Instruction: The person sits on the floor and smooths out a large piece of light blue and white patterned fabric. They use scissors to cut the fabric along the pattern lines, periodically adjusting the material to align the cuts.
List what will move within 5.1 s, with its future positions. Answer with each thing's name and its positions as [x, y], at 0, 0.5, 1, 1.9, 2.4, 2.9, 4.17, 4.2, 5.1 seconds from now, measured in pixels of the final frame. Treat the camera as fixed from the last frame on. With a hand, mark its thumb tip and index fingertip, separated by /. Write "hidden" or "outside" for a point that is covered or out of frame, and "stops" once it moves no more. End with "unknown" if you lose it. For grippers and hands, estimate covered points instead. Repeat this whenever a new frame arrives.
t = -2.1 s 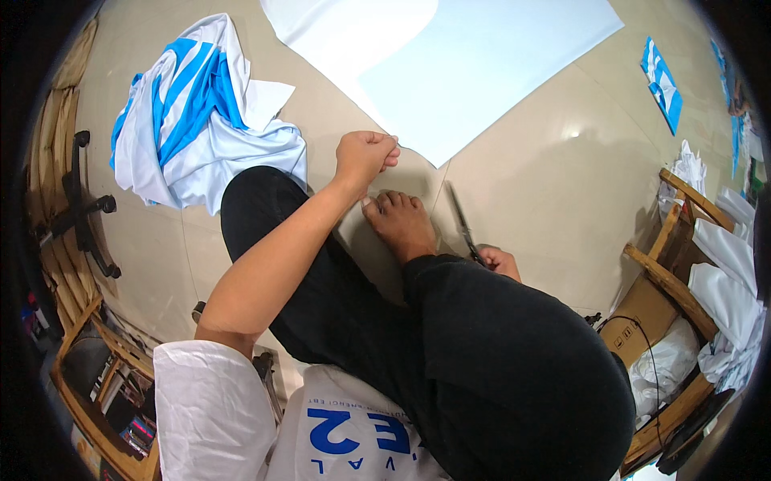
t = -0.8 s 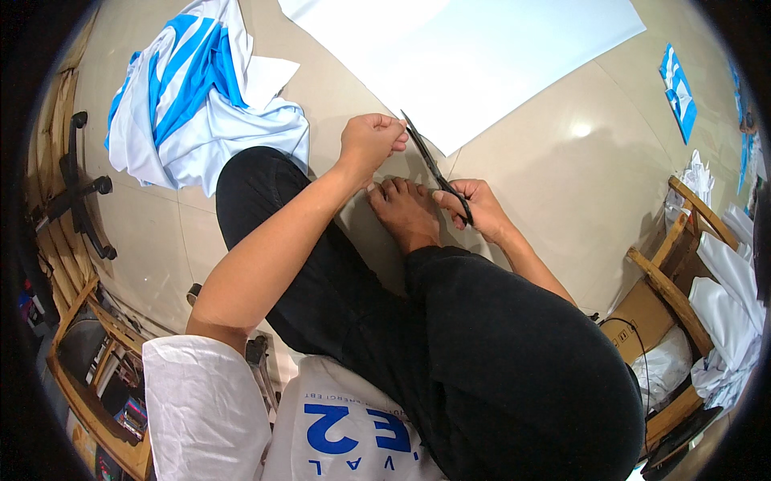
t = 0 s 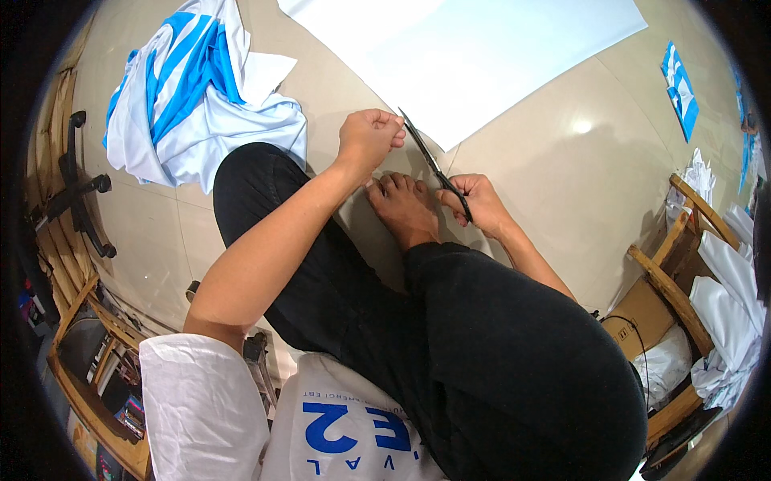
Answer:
black scissors: [434, 166] [434, 167] [433, 168] [430, 164] [424, 152] [423, 150] [426, 152] [426, 152] [413, 134]
left hand: [401, 119]/[401, 127] [396, 114]/[398, 126] [391, 110]/[394, 121] [393, 112]/[395, 117] [395, 110]/[395, 116] [394, 109]/[396, 114] [382, 89]/[383, 101] stops
right hand: [439, 194]/[452, 206] [439, 196]/[449, 207] [439, 198]/[450, 209] [434, 192]/[445, 203] [428, 181]/[438, 193] [428, 179]/[440, 193] [430, 183]/[439, 194] [430, 183]/[440, 194] [416, 164]/[424, 175]

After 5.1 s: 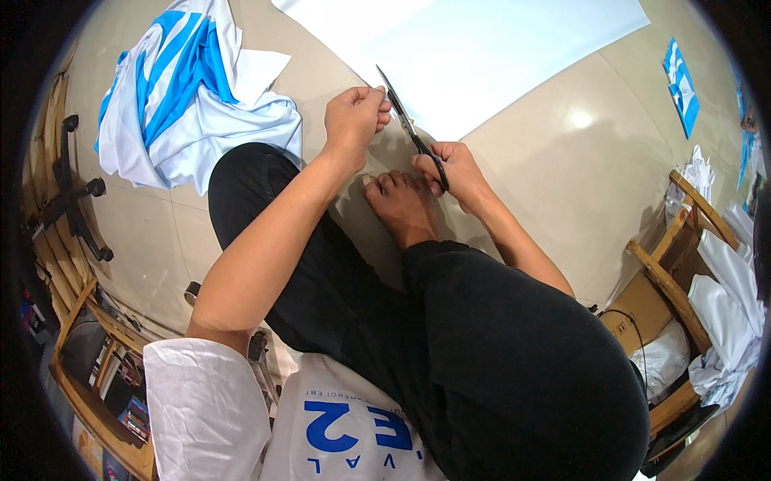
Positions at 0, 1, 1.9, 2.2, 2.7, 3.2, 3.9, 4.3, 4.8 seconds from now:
black scissors: [411, 130] [410, 131] [402, 114] [401, 113] [401, 114] [396, 103] [403, 117] [511, 149] [551, 194]
light blue and white patterned fabric: [453, 47] [454, 48] [453, 45] [453, 46] [455, 47] [455, 47] [454, 45] [445, 28] outside
left hand: [382, 89]/[385, 98] [378, 83]/[382, 94] [373, 80]/[376, 87] [374, 81]/[377, 87] [374, 80]/[377, 87] [373, 81]/[377, 88] [347, 63]/[353, 69] [403, 60]/[387, 22] [456, 138]/[477, 99]
right hand: [414, 161]/[423, 171] [417, 160]/[428, 171] [405, 142]/[417, 153] [405, 141]/[417, 152] [406, 142]/[417, 154] [399, 128]/[410, 143] [407, 144]/[419, 158] [495, 177]/[505, 190] [534, 207]/[545, 218]

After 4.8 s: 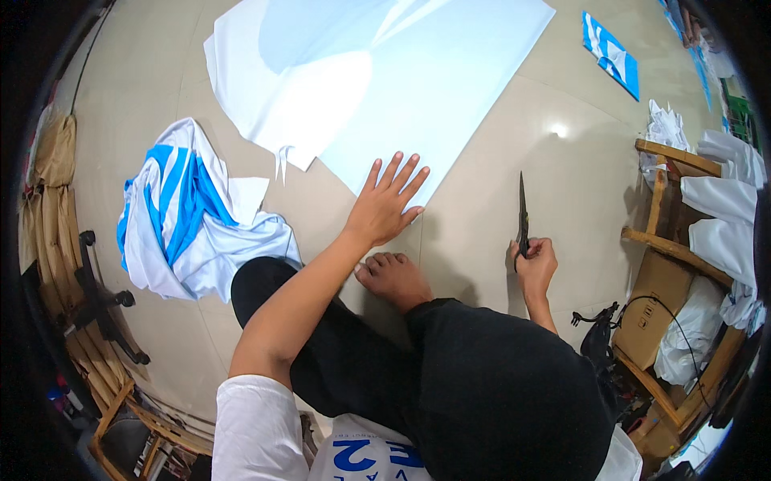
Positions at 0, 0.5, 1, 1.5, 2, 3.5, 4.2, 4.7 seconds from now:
light blue and white patterned fabric: [373, 70] [374, 57] [375, 54] [375, 70] [338, 58] [339, 58] [334, 53] [336, 53]
left hand: [422, 208]/[427, 169] [414, 200]/[415, 160] [335, 51]/[323, 25] outside [190, 86]/[185, 95] [289, 8]/outside [219, 94]/[203, 80] [257, 113]/[235, 88]
right hand: [515, 240]/[529, 246] [500, 260]/[516, 256] [488, 93]/[515, 77] [472, 36]/[503, 29] outside [414, 1]/outside [423, 29]/[445, 4] [447, 37]/[457, 16]

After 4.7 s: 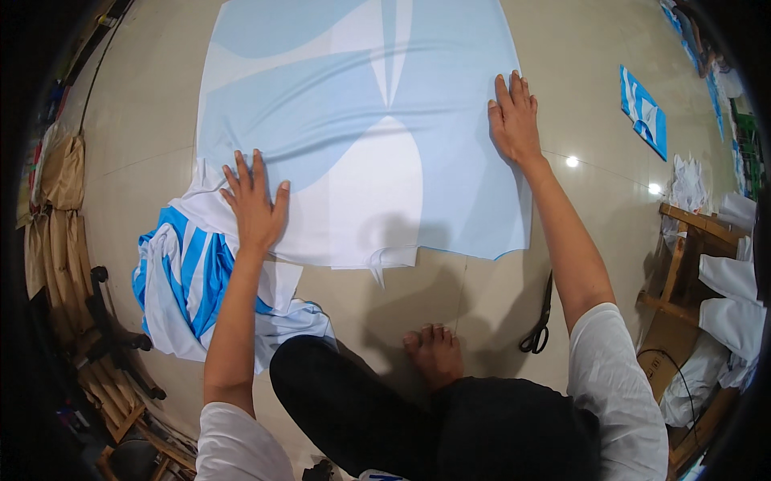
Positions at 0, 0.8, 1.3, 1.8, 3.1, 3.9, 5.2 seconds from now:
light blue and white patterned fabric: [371, 120] [373, 133] [376, 134] stops
left hand: [283, 183]/[257, 152] [363, 217]/[365, 190] [401, 252]/[399, 240] [411, 256]/[403, 246] [406, 246]/[402, 243] [408, 239]/[407, 232] [398, 246]/[404, 234]
right hand: [490, 104]/[500, 78] [491, 114]/[499, 97] [478, 185]/[488, 165] [430, 246]/[429, 240] [429, 243]/[428, 236] [428, 242]/[428, 237] [481, 237]/[472, 214]

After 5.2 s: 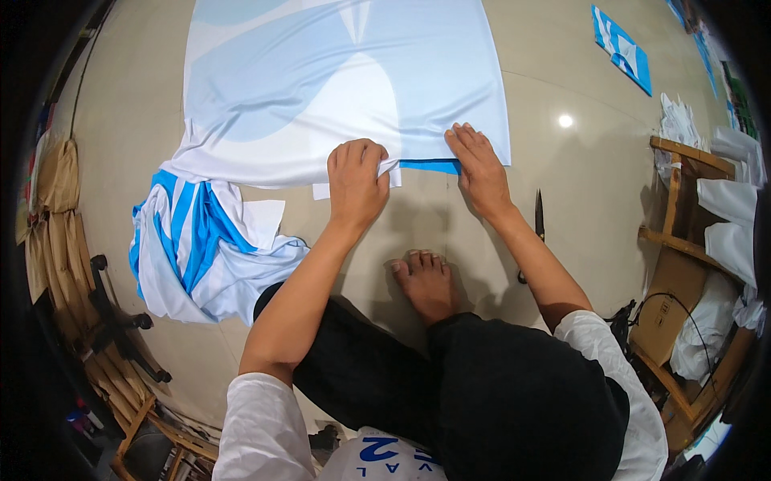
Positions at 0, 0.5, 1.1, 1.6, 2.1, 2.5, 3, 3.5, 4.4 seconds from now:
black scissors: [540, 233] [540, 233] [540, 233] [540, 233] [540, 233] [540, 233] [540, 233] [559, 248] [542, 265]
light blue and white patterned fabric: [349, 70] [351, 70] [353, 70] [355, 68] [369, 83] [376, 85] [376, 85] [379, 78] [384, 87]
left hand: [378, 172]/[382, 157] [378, 180]/[383, 171] [394, 142]/[397, 108] [398, 138]/[390, 96] [362, 146]/[337, 111] [397, 132]/[386, 93] [401, 108]/[384, 72] [442, 208]/[436, 190] [438, 200]/[435, 186]
right hand: [463, 160]/[449, 136] [466, 173]/[447, 150] [466, 178]/[450, 154] [410, 105]/[418, 71] unknown

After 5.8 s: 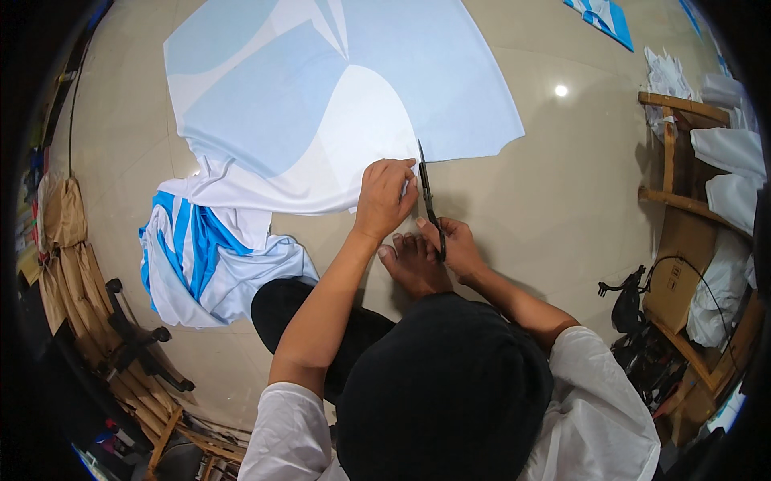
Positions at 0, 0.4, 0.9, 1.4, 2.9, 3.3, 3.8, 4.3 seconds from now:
black scissors: [428, 200] [428, 195] [429, 194] [430, 196] [428, 171] [427, 164] [428, 164] [426, 151]
right hand: [421, 221]/[428, 241] [421, 217]/[430, 237] [422, 217]/[430, 237] [424, 220]/[432, 238] [425, 192]/[437, 209] [425, 188]/[437, 203] [429, 191]/[439, 203] [428, 178]/[439, 189]

